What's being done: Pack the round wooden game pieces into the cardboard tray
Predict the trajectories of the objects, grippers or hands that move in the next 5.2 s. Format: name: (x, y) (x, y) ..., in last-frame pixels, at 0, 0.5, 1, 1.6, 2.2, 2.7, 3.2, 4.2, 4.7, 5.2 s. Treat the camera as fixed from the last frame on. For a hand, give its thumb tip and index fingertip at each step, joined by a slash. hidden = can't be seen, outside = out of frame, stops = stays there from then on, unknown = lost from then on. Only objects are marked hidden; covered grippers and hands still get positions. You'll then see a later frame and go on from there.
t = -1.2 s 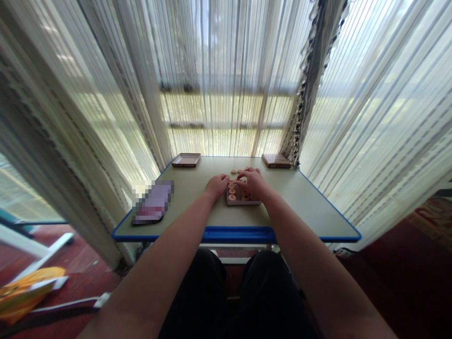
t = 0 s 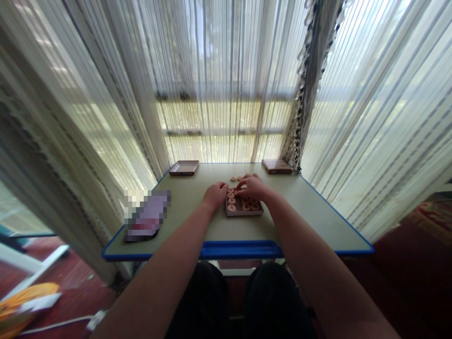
round wooden game piece: (239, 178) (239, 178) (239, 178) (239, 178) (239, 178) (239, 178) (239, 178) (235, 173) (236, 167) (243, 170)
left hand: (227, 185)/(228, 188) (228, 186)/(229, 189) (228, 185)/(229, 189) (227, 186)/(228, 185) (220, 189)/(226, 184) (222, 185)/(226, 182) (232, 169)/(233, 167) (238, 173)/(235, 169) (238, 167)/(236, 167) (243, 170)/(245, 169)
right hand: (235, 194)/(236, 190) (235, 194)/(235, 191) (235, 195)/(235, 192) (235, 193)/(235, 190) (244, 181)/(244, 170) (256, 177)/(256, 174) (259, 180)/(257, 178) (250, 178)/(247, 178) (249, 176)/(248, 176) (245, 174)/(246, 176)

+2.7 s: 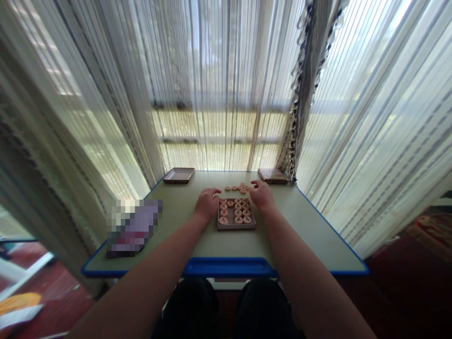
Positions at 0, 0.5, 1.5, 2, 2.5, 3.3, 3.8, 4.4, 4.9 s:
round wooden game piece: (234, 188) (234, 188) (230, 183) (230, 177) (236, 180) (232, 183) (230, 197) stops
left hand: (215, 195)/(220, 192) (227, 178)/(228, 176) (232, 182)/(230, 178) (232, 177)/(231, 176) (236, 180)/(239, 179) (232, 179)/(232, 181) (228, 184)/(229, 184) (225, 197)/(228, 195) (226, 197)/(230, 199)
right hand: (250, 187)/(251, 184) (254, 190)/(252, 187) (244, 188)/(242, 187) (243, 186)/(243, 185) (239, 184)/(240, 186) (235, 187)/(234, 183) (231, 197)/(230, 193) (230, 203)/(230, 198) (229, 203)/(229, 199)

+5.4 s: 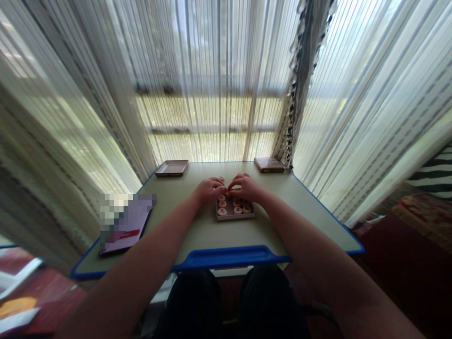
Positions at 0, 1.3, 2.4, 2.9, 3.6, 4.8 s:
left hand: (224, 187)/(227, 191) (215, 180)/(218, 184) (215, 182)/(218, 175) (224, 179)/(219, 177) (230, 179)/(230, 176) (232, 181)/(232, 178)
right hand: (229, 193)/(228, 190) (229, 191)/(229, 187) (234, 184)/(232, 183) (237, 180)/(233, 180) (234, 180)/(232, 173) (232, 180)/(232, 178)

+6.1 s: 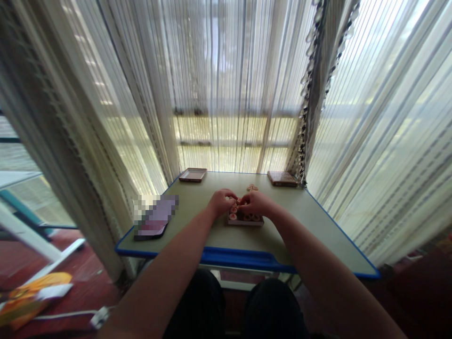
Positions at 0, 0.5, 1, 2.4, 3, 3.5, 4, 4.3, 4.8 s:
left hand: (233, 200)/(238, 199) (233, 200)/(238, 199) (233, 199)/(238, 199) (231, 195)/(236, 195) (230, 195)/(236, 195) (233, 196)/(239, 199) (230, 195)/(236, 194) (231, 195)/(236, 188) (230, 193)/(234, 185)
right hand: (240, 208)/(241, 206) (239, 209)/(242, 209) (239, 210)/(241, 209) (239, 207)/(239, 206) (247, 196)/(247, 194) (244, 198)/(242, 198) (253, 191)/(252, 190) (262, 194)/(261, 190) (261, 197)/(259, 193)

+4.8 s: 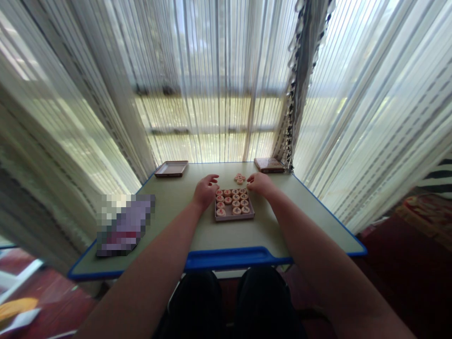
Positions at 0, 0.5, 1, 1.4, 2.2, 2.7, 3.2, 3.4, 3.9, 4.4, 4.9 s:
round wooden game piece: (249, 183) (247, 178) (228, 182) (228, 186) (228, 194) (228, 194) (229, 197) stops
left hand: (217, 186)/(220, 177) (216, 187)/(221, 179) (227, 186)/(228, 180) (227, 187)/(228, 184) (221, 192)/(228, 195) (223, 195)/(228, 199) (223, 195)/(230, 199) (223, 195)/(229, 198) (223, 195)/(229, 197) (219, 187)/(226, 187) (232, 175)/(235, 174)
right hand: (251, 187)/(248, 183) (246, 182)/(245, 179) (230, 184)/(229, 180) (230, 189)/(229, 185) (228, 201)/(231, 197) (231, 202)/(230, 196) (234, 202)/(232, 200) (236, 203)/(233, 203) (229, 198)/(230, 196) (241, 179)/(239, 178) (241, 181)/(242, 179)

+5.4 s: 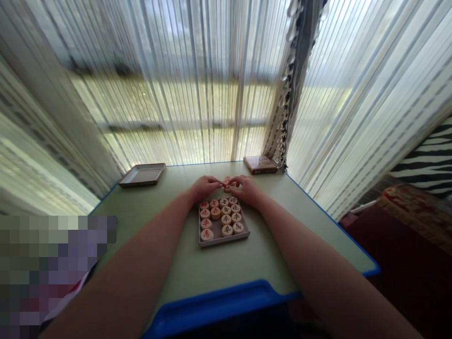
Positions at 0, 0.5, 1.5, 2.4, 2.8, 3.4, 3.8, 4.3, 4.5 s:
round wooden game piece: (223, 185) (224, 186) (218, 212) (217, 218) (217, 221) (218, 225) (219, 227) stops
left hand: (221, 184)/(225, 185) (218, 187)/(224, 187) (199, 196)/(207, 186) (204, 200)/(208, 192) (207, 200)/(209, 194) (206, 195)/(208, 196) stops
right hand: (229, 189)/(228, 185) (226, 190)/(227, 188) (216, 221)/(217, 216) (216, 230)/(221, 225) (214, 231)/(221, 227) (220, 228)/(224, 226) (217, 222)/(223, 222) (232, 187)/(228, 180) (236, 187)/(235, 185)

